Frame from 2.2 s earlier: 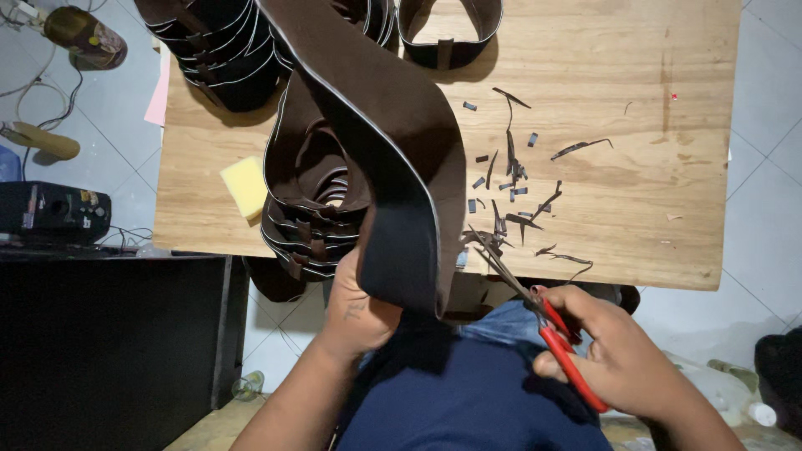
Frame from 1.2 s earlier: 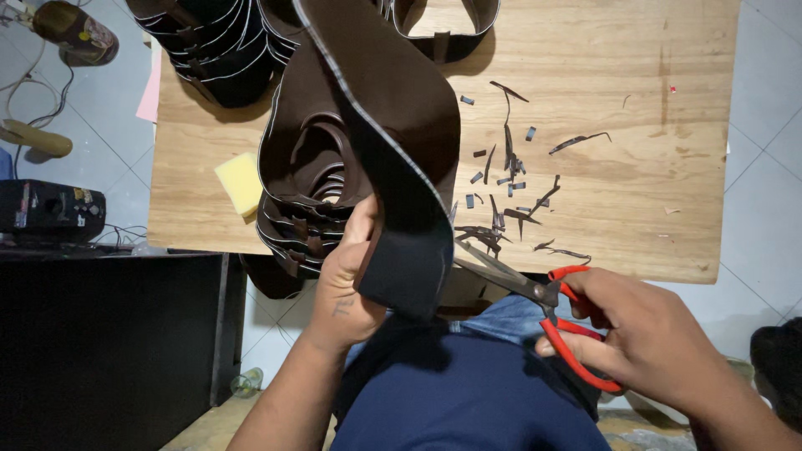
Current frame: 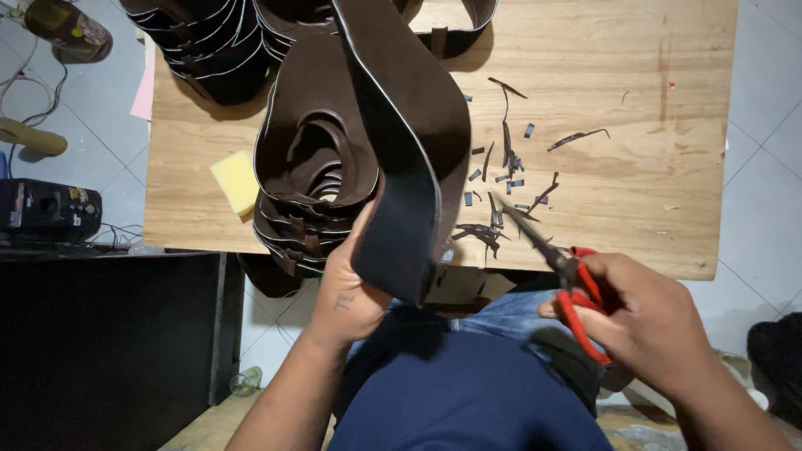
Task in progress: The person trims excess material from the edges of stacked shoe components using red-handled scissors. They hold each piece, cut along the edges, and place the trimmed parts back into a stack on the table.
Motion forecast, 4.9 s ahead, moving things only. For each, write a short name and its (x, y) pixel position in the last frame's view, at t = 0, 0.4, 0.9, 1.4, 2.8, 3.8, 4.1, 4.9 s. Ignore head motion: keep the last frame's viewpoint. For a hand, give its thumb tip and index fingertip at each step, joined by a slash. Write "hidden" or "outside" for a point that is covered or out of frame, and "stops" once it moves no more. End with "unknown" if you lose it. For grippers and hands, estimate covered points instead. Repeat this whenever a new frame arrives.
red-handled scissors: (564, 269) (573, 197) outside outside (598, 254) (521, 274) (561, 278) (619, 250)
black shoe upper with brown lining: (407, 150) (466, 139) (363, 1) outside outside (457, 3) stops
black shoe upper with brown lining: (316, 125) (316, 125) (316, 125) (316, 125) (316, 125) (327, 135) (423, 115) (478, 224)
left hand: (424, 275)/(425, 230) (442, 278)/(420, 207) unknown
right hand: (552, 316)/(576, 278) (522, 222)/(553, 191) (415, 19)/outside (407, 21)/outside (578, 279)/(578, 264) (510, 309)/(516, 286) (520, 321)/(537, 280) (576, 298)/(578, 257)

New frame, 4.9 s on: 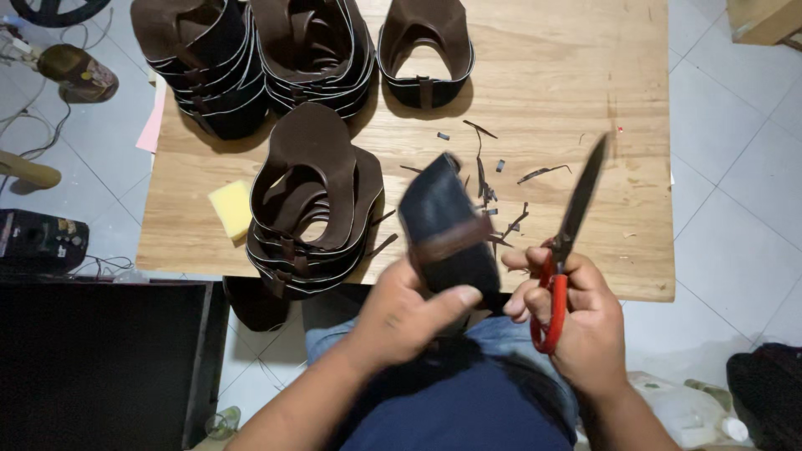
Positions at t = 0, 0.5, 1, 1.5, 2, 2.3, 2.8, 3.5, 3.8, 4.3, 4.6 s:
red-handled scissors: (561, 251) (489, 312) (487, 315) (487, 316) (484, 316) (483, 314) (482, 315) (478, 309) (475, 309) (474, 308) (518, 270)
black shoe upper with brown lining: (449, 236) (418, 236) (416, 233) (416, 234) (418, 235) (414, 225) (414, 228) (404, 223) stops
left hand: (470, 299)/(477, 261) (435, 256)/(425, 217) (434, 254)/(428, 215) (436, 259)/(428, 219) (422, 262)/(421, 211) (411, 247)/(406, 202) (413, 253)/(412, 207) (407, 242)/(403, 208) (404, 244)/(399, 208) (403, 245)/(395, 202) (403, 255)/(403, 202)
right hand: (529, 292)/(531, 260) (496, 349)/(478, 331) (495, 341)/(478, 333) (494, 347)/(473, 333) (490, 350)/(475, 333) (495, 343)/(475, 331) (489, 344)/(475, 337) (483, 336)/(473, 331) (481, 335)/(469, 329) (481, 336)/(471, 332) (494, 303)/(498, 285)

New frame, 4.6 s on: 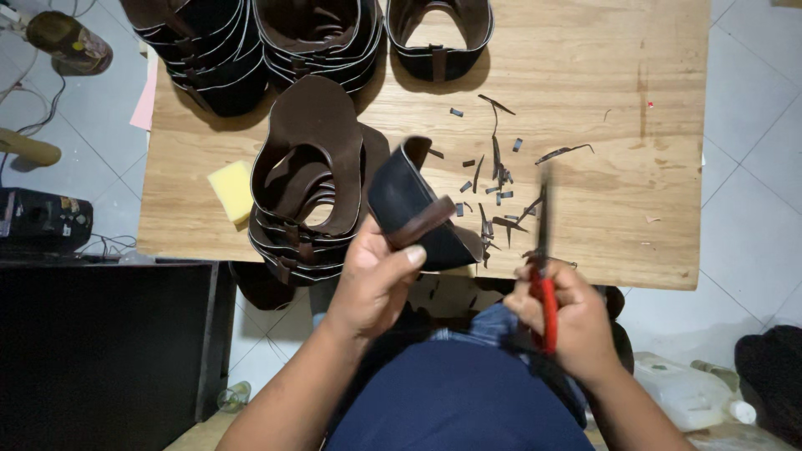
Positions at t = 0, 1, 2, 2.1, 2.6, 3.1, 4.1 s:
red-handled scissors: (541, 266) (511, 281) (486, 303) (486, 300) (484, 294) (481, 297) (489, 293)
black shoe upper with brown lining: (416, 210) (407, 214) (407, 226) (410, 231) (423, 243) (420, 242) (426, 238)
left hand: (419, 254)/(418, 193) (430, 241)/(425, 209) (420, 239)/(412, 208) (425, 242)/(417, 210) (438, 243)/(425, 209) (437, 249)/(423, 203) (440, 244)/(431, 206)
right hand: (515, 301)/(519, 280) (494, 329)/(496, 288) (493, 336)/(487, 328) (490, 330)/(482, 322) (490, 321)/(473, 316) (486, 324)/(472, 319) (492, 334)/(483, 303)

